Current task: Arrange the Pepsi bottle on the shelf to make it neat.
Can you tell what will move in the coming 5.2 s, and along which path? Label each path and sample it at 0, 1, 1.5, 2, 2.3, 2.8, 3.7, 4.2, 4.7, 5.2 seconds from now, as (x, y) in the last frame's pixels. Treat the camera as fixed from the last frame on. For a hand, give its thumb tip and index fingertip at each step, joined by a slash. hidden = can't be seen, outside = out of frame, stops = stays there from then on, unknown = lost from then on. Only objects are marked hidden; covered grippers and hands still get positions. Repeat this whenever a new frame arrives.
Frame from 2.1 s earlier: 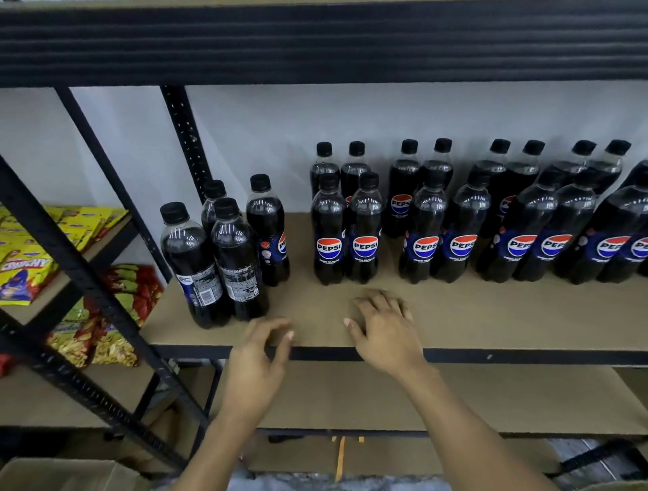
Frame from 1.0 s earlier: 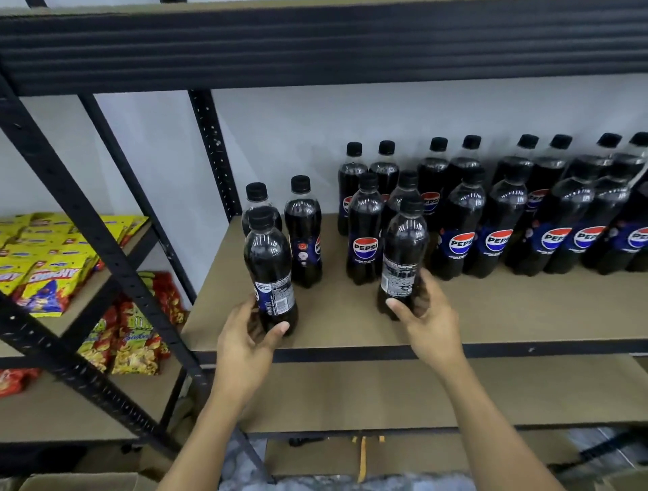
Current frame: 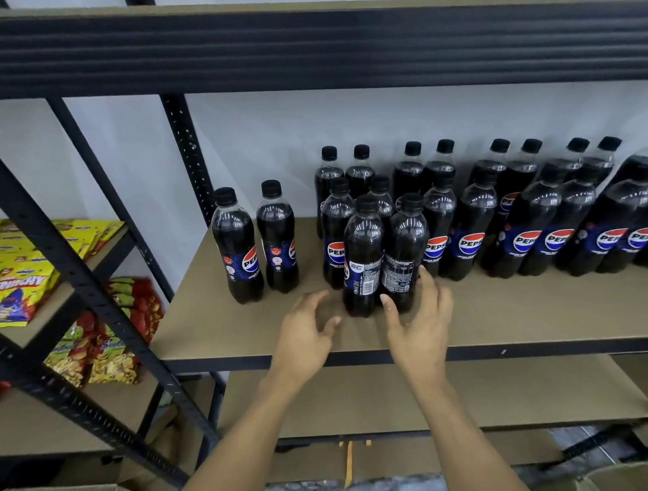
Pepsi bottle: (238, 247) (214, 239) (188, 235) (187, 230) (205, 218) (225, 193) stops
Pepsi bottle: (277, 238) (277, 236) (272, 214) (272, 203) (273, 201) (277, 202) (276, 198) stops
left hand: (338, 318)/(327, 289) (259, 286)/(231, 265) (235, 284)/(209, 260) (236, 286)/(202, 258) (247, 268)/(220, 245) (249, 236)/(237, 220) stops
right hand: (387, 296)/(422, 269) (279, 289)/(303, 262) (270, 255)/(282, 233) (266, 240)/(280, 225) (268, 239)/(280, 222) (269, 240)/(284, 222) (268, 236)/(285, 215) stops

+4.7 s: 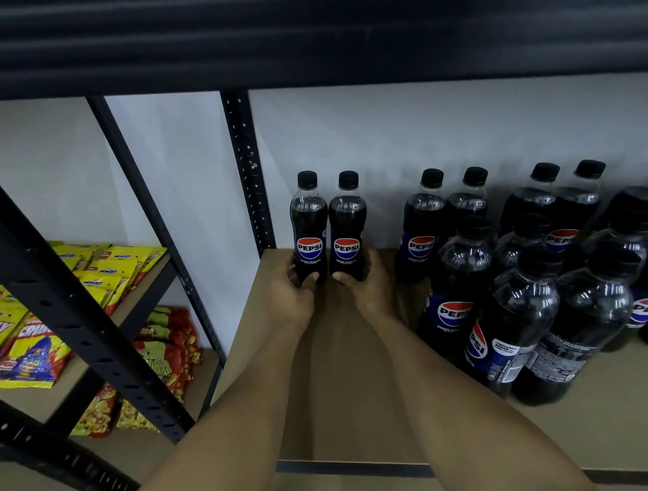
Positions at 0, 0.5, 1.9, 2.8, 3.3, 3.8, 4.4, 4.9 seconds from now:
Pepsi bottle: (512, 324) (512, 324) (479, 332) (308, 340) (307, 336) (309, 319) (308, 279) (309, 274)
Pepsi bottle: (574, 328) (574, 328) (548, 337) (368, 289) (364, 276) (363, 273) (363, 274) (359, 271)
left hand: (316, 273)/(302, 254) (315, 273)/(303, 255) (483, 399)/(451, 347) (329, 400)/(296, 366) (317, 401)/(287, 355) (316, 377)/(296, 324) (332, 328)/(296, 298) (317, 328)/(291, 295)
right hand: (333, 275)/(355, 250) (334, 273)/(356, 248) (521, 391)/(550, 355) (367, 340)/(376, 305) (336, 334)/(378, 304) (356, 327)/(367, 292) (356, 328)/(373, 293) (344, 322)/(371, 293)

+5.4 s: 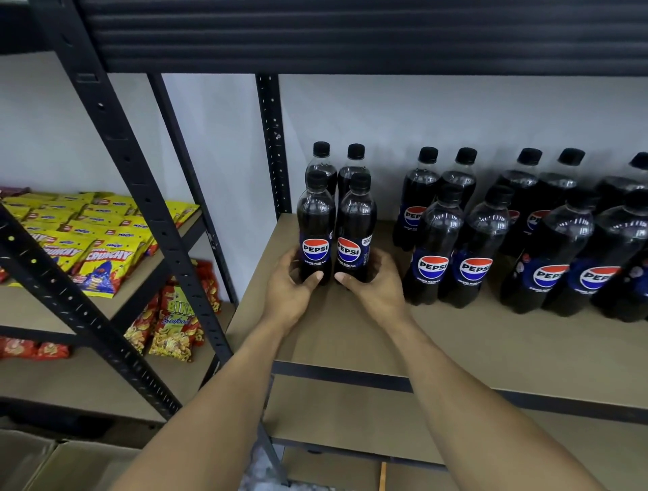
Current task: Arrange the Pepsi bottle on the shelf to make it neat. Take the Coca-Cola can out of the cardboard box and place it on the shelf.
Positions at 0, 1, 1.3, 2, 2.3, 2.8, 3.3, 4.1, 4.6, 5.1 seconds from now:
left hand: (319, 274)/(301, 246) (318, 280)/(300, 253) (319, 280)/(300, 251) (323, 285)/(301, 258) (321, 330)/(305, 305) (341, 362)/(329, 332) outside/(453, 458) outside outside outside
right hand: (335, 275)/(364, 251) (345, 283)/(366, 259) (346, 282)/(367, 258) (344, 287)/(368, 263) (353, 325)/(370, 301) (402, 378)/(416, 341) outside/(516, 476) outside outside outside

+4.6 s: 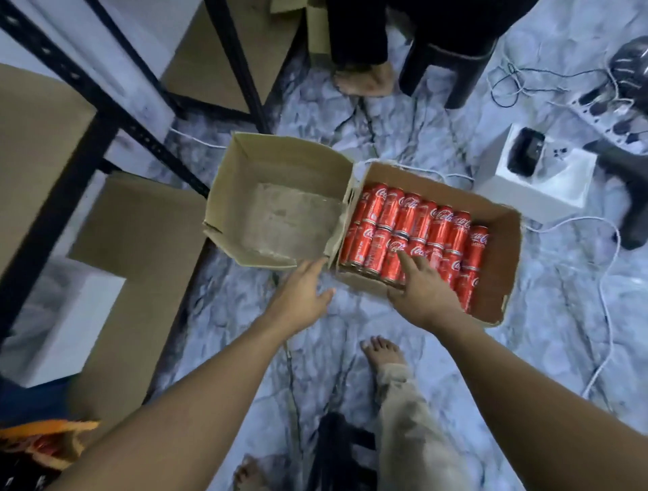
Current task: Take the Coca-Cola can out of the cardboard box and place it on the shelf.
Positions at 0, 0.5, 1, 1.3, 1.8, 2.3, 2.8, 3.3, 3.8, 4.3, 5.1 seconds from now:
cardboard box of Coca-Cola cans: (427, 245) (435, 233) (430, 236) (430, 239) (414, 276) (398, 319) (365, 370) (263, 441) (187, 463) (178, 461) (164, 476)
left hand: (333, 288)/(323, 257) (367, 232)/(346, 215) (352, 218)/(347, 209) (349, 230)/(349, 224) (333, 290)/(330, 281) (320, 321)/(324, 323) (279, 402)/(284, 394) outside outside outside outside
right hand: (389, 287)/(402, 247) (478, 259)/(496, 235) (502, 264)/(503, 244) (505, 263)/(519, 242) (492, 267)/(486, 251) (480, 314)/(478, 298) (454, 340)/(440, 326) (328, 359)/(325, 362) (226, 365)/(231, 366) (205, 365)/(205, 368) (192, 409)/(183, 383)

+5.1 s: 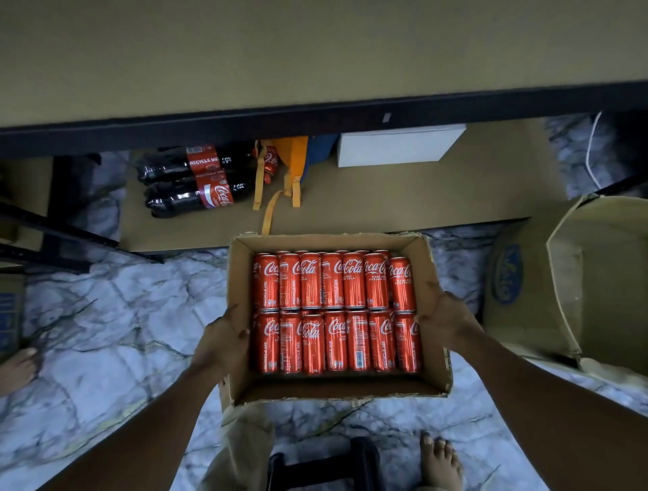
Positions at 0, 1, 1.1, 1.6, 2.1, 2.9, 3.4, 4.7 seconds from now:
red Coca-Cola can: (268, 282) (269, 278) (269, 278) (267, 276) (280, 263) hidden outside outside
red Coca-Cola can: (377, 281) (372, 277) (374, 277) (373, 278) (370, 256) hidden outside outside
left hand: (244, 326)/(236, 310) (275, 294)/(262, 280) (278, 290)/(263, 279) (275, 283)/(257, 270) (295, 292)/(274, 244) unknown
right hand: (412, 314)/(422, 288) (367, 282)/(383, 269) (366, 282)/(385, 270) (362, 283)/(378, 272) (360, 272)/(377, 237) unknown

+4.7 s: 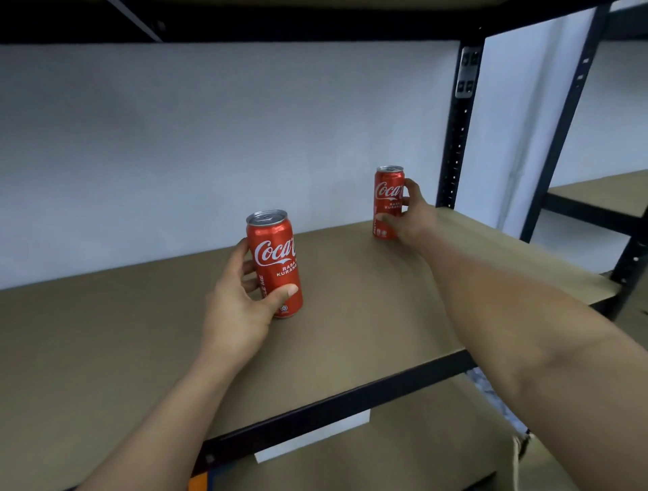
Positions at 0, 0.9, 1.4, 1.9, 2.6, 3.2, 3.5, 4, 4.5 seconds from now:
red Coca-Cola can: (274, 264) (352, 208) stops
left hand: (296, 288)/(254, 236) (365, 243)/(343, 216) (270, 420)/(259, 367) outside outside outside outside outside outside
right hand: (377, 217)/(400, 182) (401, 269)/(408, 259) (377, 403)/(379, 356) outside outside outside outside outside outside

